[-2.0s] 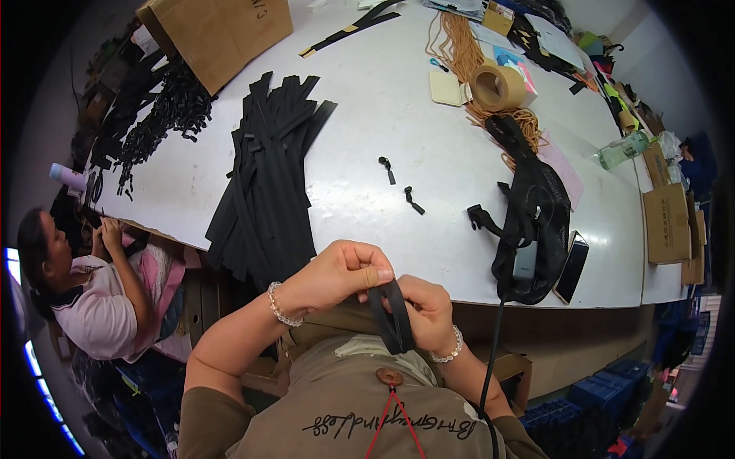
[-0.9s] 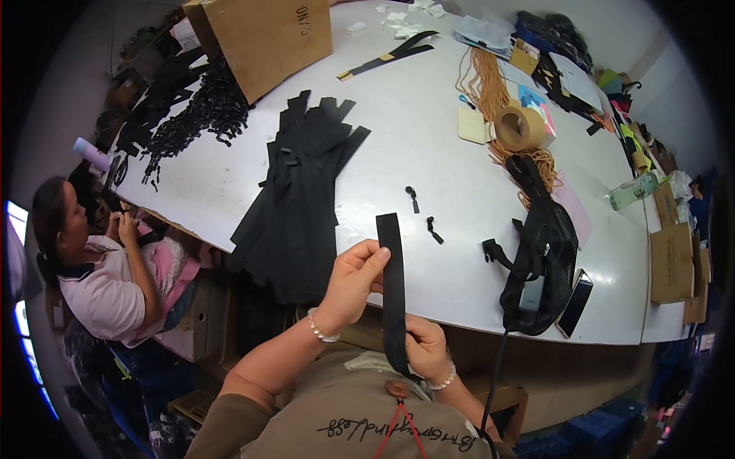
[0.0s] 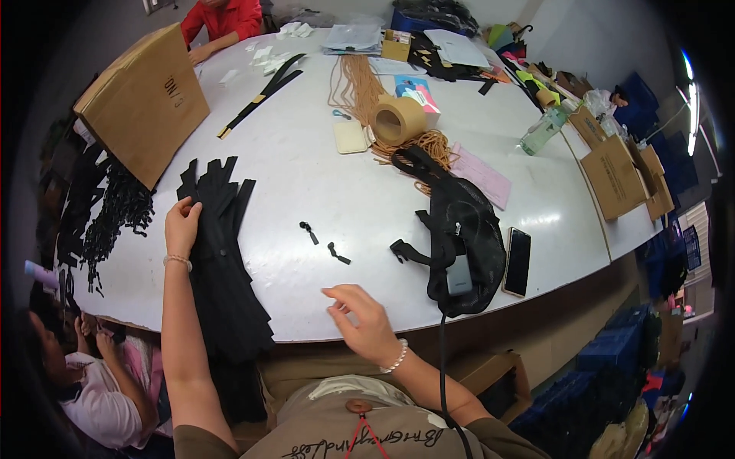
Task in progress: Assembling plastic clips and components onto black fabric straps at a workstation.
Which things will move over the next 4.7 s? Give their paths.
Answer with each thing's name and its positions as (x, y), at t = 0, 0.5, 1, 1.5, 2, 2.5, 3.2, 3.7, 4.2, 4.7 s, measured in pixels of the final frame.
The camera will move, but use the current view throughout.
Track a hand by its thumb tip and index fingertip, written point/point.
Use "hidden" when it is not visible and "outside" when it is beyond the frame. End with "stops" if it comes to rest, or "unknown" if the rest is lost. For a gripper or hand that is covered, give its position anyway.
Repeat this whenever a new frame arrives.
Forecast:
small black zipper slider with pull: (309, 232) (309, 232) (309, 232) (309, 232) (343, 236) (346, 237) (346, 237) (346, 237) hidden hidden
small black zipper slider with pull: (338, 254) (338, 254) (338, 254) (338, 254) (351, 257) (364, 261) (361, 258) (361, 258) hidden hidden
handful of black zipper sliders: hidden hidden hidden hidden hidden hidden (108, 217) (190, 200) (361, 224) (350, 217)
left hand: (199, 202)/(190, 197) (122, 262)/(125, 255) (83, 290)/(95, 272) (92, 285)/(104, 270) (104, 275)/(112, 268) (165, 207)/(132, 194) (109, 211)/(111, 216) (200, 195)/(206, 194) (370, 228)/(349, 201) (167, 326)/(128, 291)
right hand: (335, 312)/(328, 292) (387, 302)/(382, 298) (379, 301)/(374, 296) (329, 254)/(341, 225) (345, 263)/(343, 240) (375, 294)/(377, 273) (371, 291)/(374, 271) (369, 289)/(373, 270) (357, 287)/(386, 247) (327, 260)/(329, 230)

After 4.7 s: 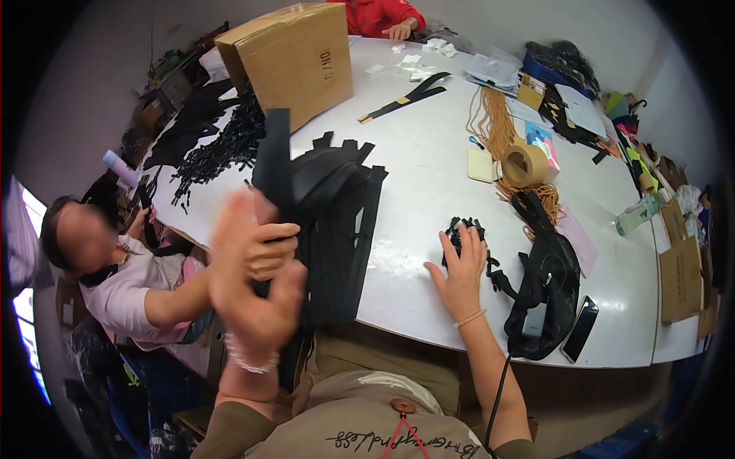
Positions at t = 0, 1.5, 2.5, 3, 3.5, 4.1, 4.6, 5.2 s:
handful of black zipper sliders: (464, 235) (477, 249) stops
bundle of black fabric straps: (276, 195) (440, 225) (443, 219) stops
black fabric strap: hidden hidden (391, 333) (406, 344) (425, 326) (426, 349) (422, 370) (429, 353)
left hand: (293, 262)/(260, 216) (453, 208)/(442, 211) (411, 283)/(436, 296) (432, 326)/(447, 350) (346, 322)/(363, 316) (441, 321)/(436, 323) (433, 347)/(426, 350) (427, 315)/(429, 323)
right hand: (432, 265)/(444, 239) (452, 290)/(456, 277) (410, 362)/(412, 352) (452, 310)/(445, 305) (525, 308)/(512, 311) (420, 351)/(401, 357) (440, 339)/(447, 347) (462, 332)/(447, 331)

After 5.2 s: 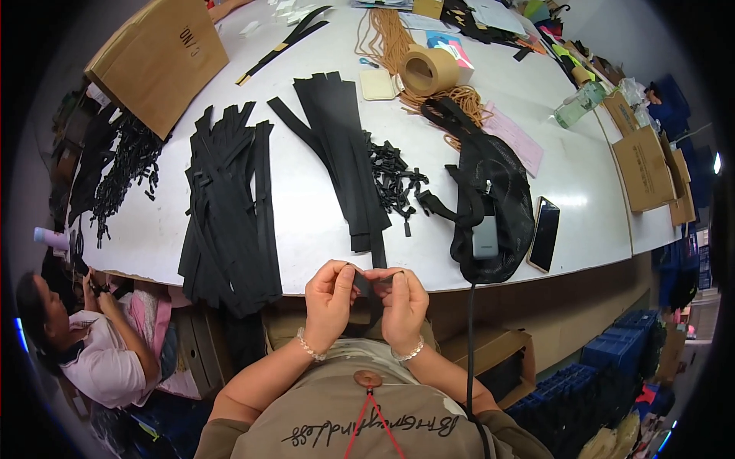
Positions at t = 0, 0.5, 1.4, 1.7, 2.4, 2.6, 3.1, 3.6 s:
black fabric strap: (370, 310) (383, 308) (366, 324) (369, 328) (368, 338) (369, 339) (370, 342) (364, 345)
small black zipper slider with pull: hidden (411, 203) (363, 281) (364, 281) (359, 286) (361, 289) (361, 287) (364, 292)
left hand: (351, 269)/(358, 275) (413, 213)/(414, 203) (355, 284)/(366, 271) (362, 289)/(373, 275) (356, 292)/(361, 277) (357, 295)/(364, 280) (353, 288)/(363, 280) (358, 292)/(366, 284)
right hand: (399, 275)/(383, 279) (408, 270)/(411, 258) (378, 282)/(372, 274) (376, 282)/(371, 275) (370, 299)/(365, 297) (369, 296)/(365, 297) (370, 297)/(366, 300) (371, 299)/(367, 303)

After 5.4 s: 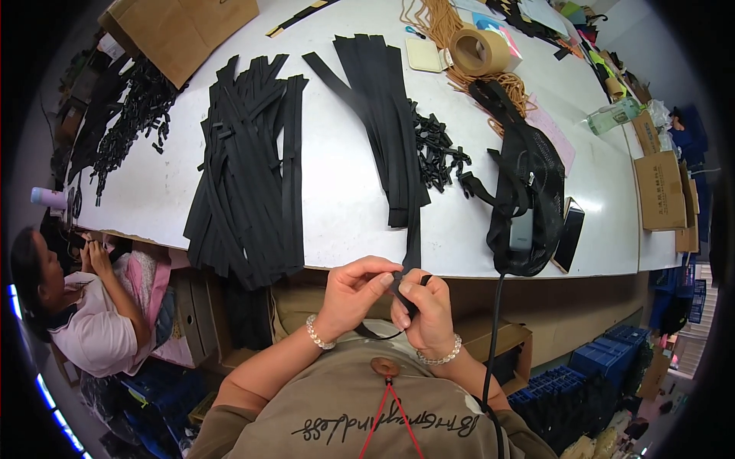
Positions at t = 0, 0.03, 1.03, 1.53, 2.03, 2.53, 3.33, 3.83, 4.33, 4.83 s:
black fabric strap: (385, 334) (384, 334) (376, 318) (389, 298) (377, 302) (372, 311) (369, 323) (369, 326) (380, 316) (377, 320)
small black zipper slider with pull: (397, 275) (397, 275) (387, 274) (390, 262) (385, 270) (387, 278) (384, 298) stops
left hand: (389, 277)/(398, 269) (389, 278)/(398, 269) (379, 271)/(392, 261) (377, 267)/(389, 258) (374, 274)/(381, 266) (379, 286)/(384, 272) (375, 300)/(382, 294) (376, 306)/(382, 301) (377, 303)/(382, 292) (378, 305)/(384, 292)
right hand: (405, 285)/(409, 295) (406, 286)/(409, 296) (391, 287)/(395, 285) (405, 284)/(407, 273) (400, 288)/(393, 289) (395, 289)/(393, 292) (392, 308)/(399, 314) (387, 314)/(396, 319) (394, 302)/(396, 305) (390, 309)/(396, 310)

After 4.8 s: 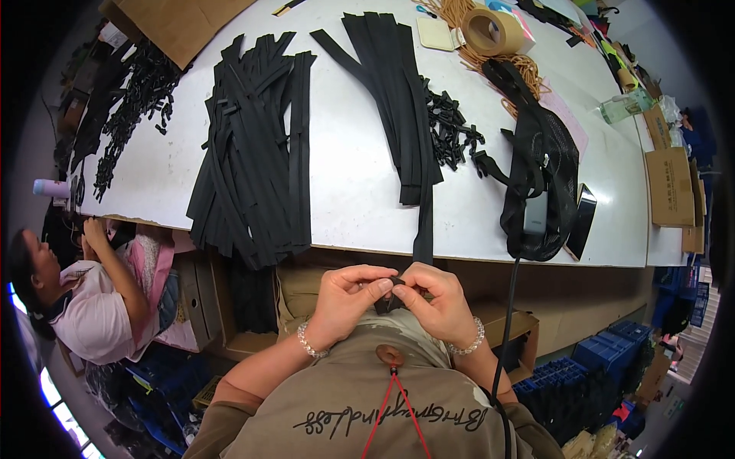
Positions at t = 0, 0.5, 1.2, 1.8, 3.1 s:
black fabric strap: (387, 302) (390, 307) (384, 303) (386, 303) (379, 287)
small black zipper slider with pull: (396, 281) (395, 275) (391, 277) (392, 281) (380, 261)
left hand: (389, 286)/(394, 273) (389, 280)/(398, 267) (384, 278)/(395, 269) (387, 282)/(397, 276) (371, 266)/(374, 263)
right hand: (400, 290)/(407, 292) (400, 284)/(405, 287) (399, 287)/(404, 297) (399, 287)/(403, 298) (389, 267)/(387, 267)

